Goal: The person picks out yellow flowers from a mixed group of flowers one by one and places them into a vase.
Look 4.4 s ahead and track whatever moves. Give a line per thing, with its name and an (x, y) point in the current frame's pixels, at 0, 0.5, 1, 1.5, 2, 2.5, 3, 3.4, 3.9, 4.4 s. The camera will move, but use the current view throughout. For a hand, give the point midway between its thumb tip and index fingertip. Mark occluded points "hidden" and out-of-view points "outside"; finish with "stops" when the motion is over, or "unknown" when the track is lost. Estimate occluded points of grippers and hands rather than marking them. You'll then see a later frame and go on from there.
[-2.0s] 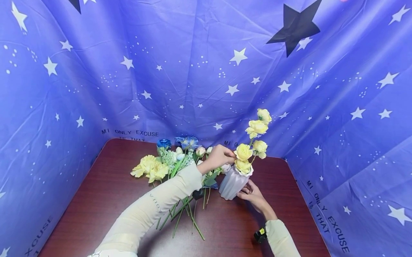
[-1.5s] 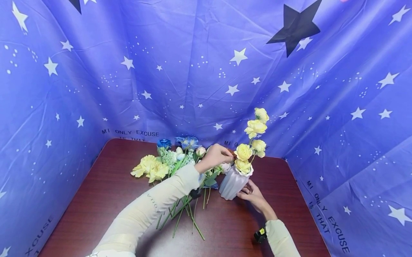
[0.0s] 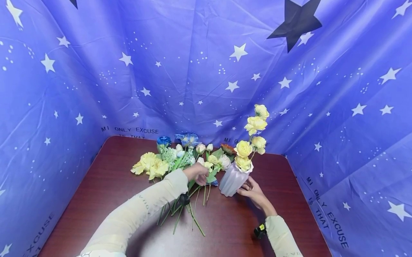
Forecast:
left hand: (212, 177) (213, 185) (219, 187) (220, 183) (218, 184) (217, 182) (217, 179) stops

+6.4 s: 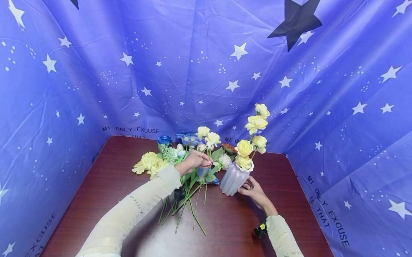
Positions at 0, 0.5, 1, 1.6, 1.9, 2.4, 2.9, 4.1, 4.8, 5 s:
pale yellow two-bloom rose sprig: (208, 138) (212, 129) (218, 122) (233, 121) (239, 124) (241, 126) (245, 131) (240, 132) (237, 134) (241, 137)
left hand: (217, 162) (222, 155) (229, 149) (242, 149) (245, 151) (247, 153) (247, 157) (247, 155) stops

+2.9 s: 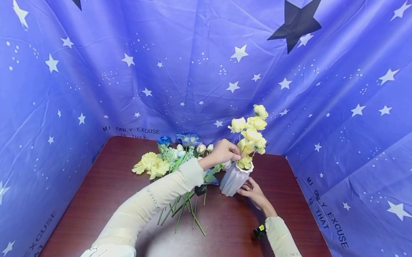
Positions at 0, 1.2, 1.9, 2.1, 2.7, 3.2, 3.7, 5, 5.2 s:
pale yellow two-bloom rose sprig: (245, 132) (240, 133) (237, 135) (241, 138) (241, 138) (242, 141) (244, 147) stops

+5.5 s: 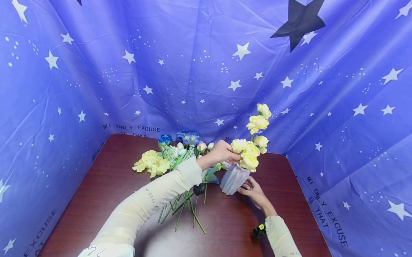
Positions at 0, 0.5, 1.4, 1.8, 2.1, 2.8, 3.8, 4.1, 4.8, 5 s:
left hand: (246, 159) (244, 157) (244, 155) (242, 157) (234, 156) (203, 151) (172, 169) (167, 175) (166, 182) (166, 182)

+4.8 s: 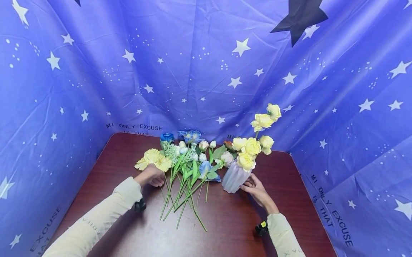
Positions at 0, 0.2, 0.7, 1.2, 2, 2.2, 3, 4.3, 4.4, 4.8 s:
left hand: (167, 181) (167, 180) (167, 180) (169, 180) (171, 178) (170, 179) (169, 179) (168, 173) (169, 173) (167, 170)

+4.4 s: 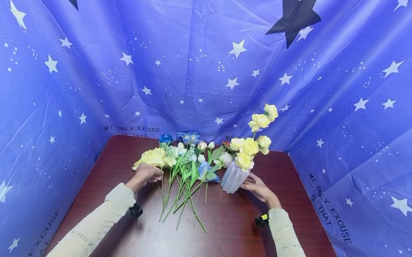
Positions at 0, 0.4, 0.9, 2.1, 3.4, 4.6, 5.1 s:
large ruffled yellow flower: (158, 158) (158, 157) (156, 153) (187, 129) (256, 117) (261, 128) (257, 134)
left hand: (168, 174) (166, 171) (162, 168) (193, 144) (255, 132) (259, 139) (254, 145)

